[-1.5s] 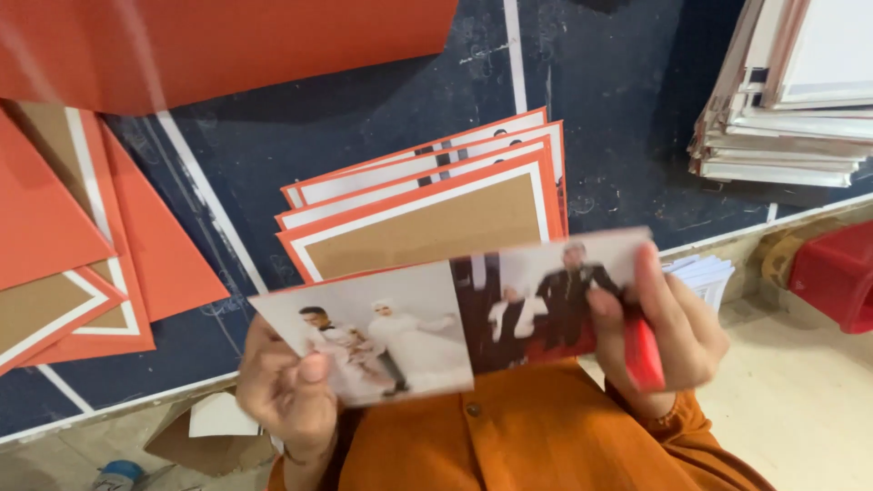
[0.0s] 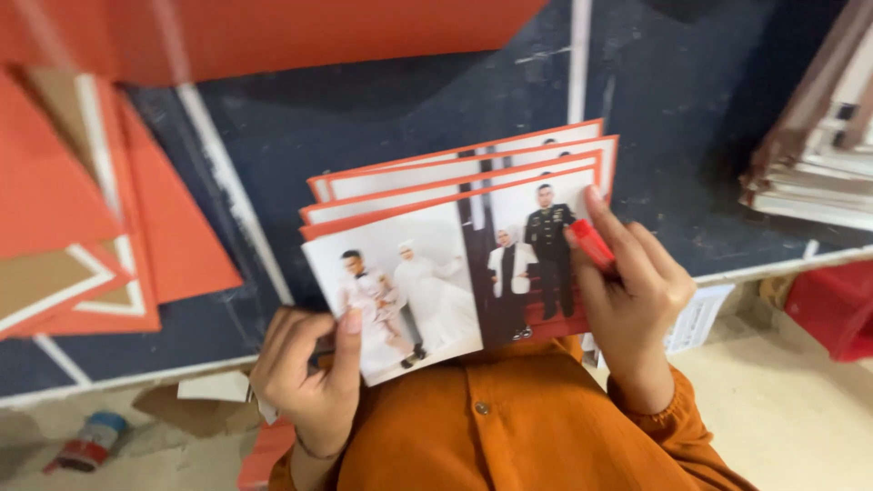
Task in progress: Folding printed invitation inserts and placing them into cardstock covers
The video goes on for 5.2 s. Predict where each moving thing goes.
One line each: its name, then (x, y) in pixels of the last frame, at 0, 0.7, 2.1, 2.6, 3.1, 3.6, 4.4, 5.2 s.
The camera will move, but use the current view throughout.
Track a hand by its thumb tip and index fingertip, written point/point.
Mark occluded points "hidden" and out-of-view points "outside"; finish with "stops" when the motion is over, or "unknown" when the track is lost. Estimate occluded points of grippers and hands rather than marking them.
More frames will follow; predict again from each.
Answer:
red plastic creasing tool: (593, 245) (616, 231) (597, 242) (594, 241) (609, 233) (601, 228) (682, 271) (644, 263)
left hand: (350, 312)/(342, 335) (345, 305)/(343, 330) (354, 296)/(345, 327) (356, 294)/(346, 325) (356, 295)/(345, 333) (349, 295)/(345, 333) (352, 291)/(344, 326) (350, 279)/(337, 318)
right hand: (584, 226)/(598, 194) (584, 213)/(591, 219) (581, 222)/(600, 192) (581, 222)/(597, 192) (586, 217)/(587, 227) (577, 215)/(593, 202) (615, 286)/(605, 227) (575, 291)/(596, 299)

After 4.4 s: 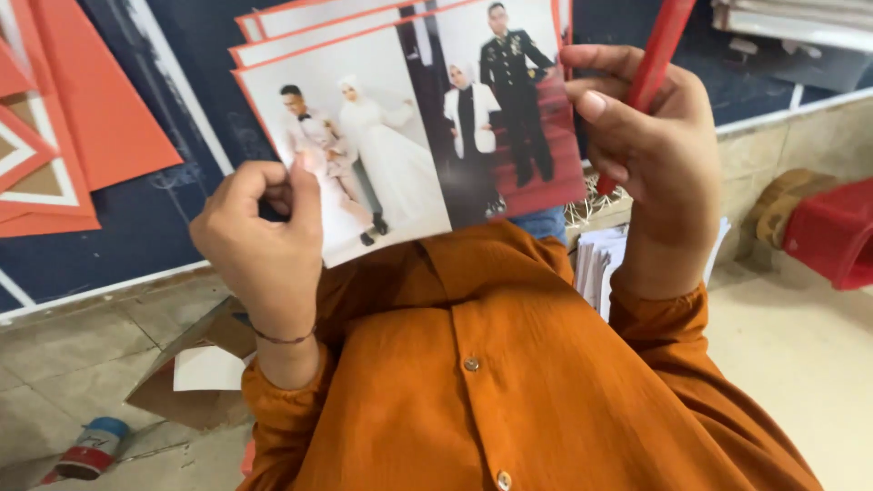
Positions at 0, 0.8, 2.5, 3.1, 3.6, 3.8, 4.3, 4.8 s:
red plastic creasing tool: (652, 71) (615, 103) hidden (234, 75) (376, 286) (548, 136) (452, 102) (261, 130)
folded wedding photo invitation insert: (416, 125) (417, 119) (413, 118) (403, 126) (395, 152) (425, 123) (366, 153) (395, 140)
red-edged brown cardstock cover: hidden hidden hidden (411, 121) (403, 143) (427, 120) (406, 140) (400, 129)
left hand: (299, 153)/(295, 196) (296, 145)/(288, 192) (289, 143)/(275, 179) (341, 242)/(290, 238) (325, 229)/(278, 178) (463, 242)/(447, 168) (294, 236)/(220, 240) (312, 226)/(257, 204)
right hand: (580, 99)/(567, 53) (547, 153)/(570, 159) unknown

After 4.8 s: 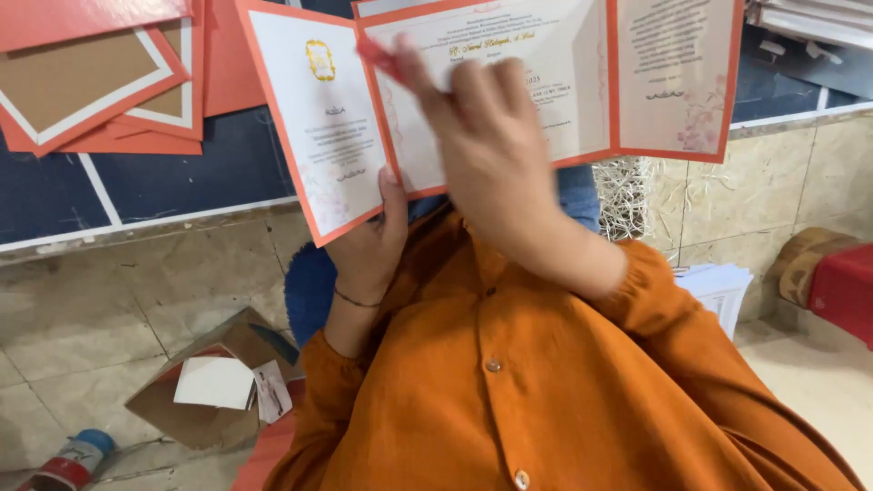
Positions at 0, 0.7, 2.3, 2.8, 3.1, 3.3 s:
red plastic creasing tool: (385, 59) (489, 169) (523, 120) (578, 110) (612, 103) (628, 104)
folded wedding photo invitation insert: (484, 89) (497, 93) (501, 69) (510, 60) (510, 53) (509, 53)
right hand: (455, 94)/(424, 38) (498, 213)/(494, 180) (511, 131)/(502, 115) (559, 115)/(552, 105) (590, 108)/(584, 101) (604, 109)/(593, 103)

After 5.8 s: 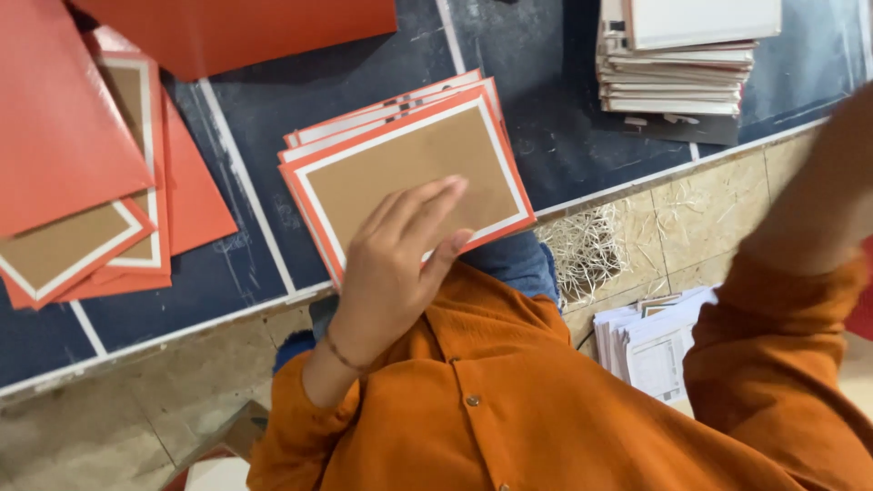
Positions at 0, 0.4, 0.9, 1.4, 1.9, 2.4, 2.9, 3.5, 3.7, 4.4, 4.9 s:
red plastic creasing tool: hidden (468, 281) (486, 248) (755, 200) (758, 231) (612, 148) (692, 239) (599, 220) (577, 195) (524, 178) (520, 177)
folded wedding photo invitation insert: hidden (485, 120) (503, 182) (345, 236) (201, 206) (405, 188) (579, 300) (428, 209) (424, 200) (410, 192) (409, 191)
red-edged brown cardstock cover: (406, 185) (351, 205) (351, 205) (351, 205) (351, 205) (386, 188) (405, 179) (388, 130) stops
white tape backing strips: hidden hidden (422, 268) (637, 207) (708, 154) hidden hidden hidden hidden hidden hidden
left hand: (466, 235)/(464, 183) (422, 227)/(451, 232) (448, 277)/(433, 249) (251, 246)/(244, 241) (141, 322)/(104, 334) (269, 338)/(276, 322) (421, 229)/(407, 178) (272, 270)/(316, 239) (324, 239)/(321, 266) (325, 238)/(318, 257) (324, 234)/(319, 253)
right hand: (808, 32)/(857, 25) (471, 241)/(460, 241) (434, 301)/(452, 291) (816, 143)/(803, 162) (720, 250)/(711, 250) (604, 181)/(606, 209) (674, 247)/(680, 174) (548, 195)/(579, 153) (530, 176)/(562, 130) (504, 160)/(505, 126) (503, 158)/(505, 126)

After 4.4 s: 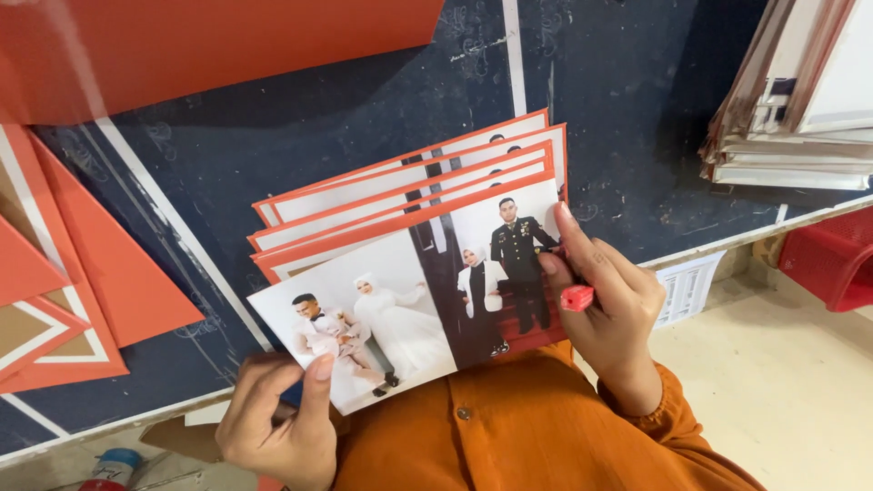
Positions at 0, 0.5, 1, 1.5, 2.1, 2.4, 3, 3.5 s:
red plastic creasing tool: (578, 297) (572, 292) (572, 289) (576, 279) (585, 271) (589, 268) (583, 267) (573, 273)
left hand: (321, 351)/(313, 367) (320, 347)/(314, 362) (325, 345)/(316, 363) (331, 341)/(325, 359) (324, 337)/(322, 350) (316, 337)/(316, 354) (331, 331)/(314, 362) (337, 327)/(320, 364)
right hand: (552, 255)/(563, 217) (551, 249)/(562, 212) (549, 249)/(560, 212) (554, 243)/(564, 206) (553, 237)/(564, 204) (556, 231)/(564, 203) (554, 236)/(565, 201) (561, 241)/(559, 205)

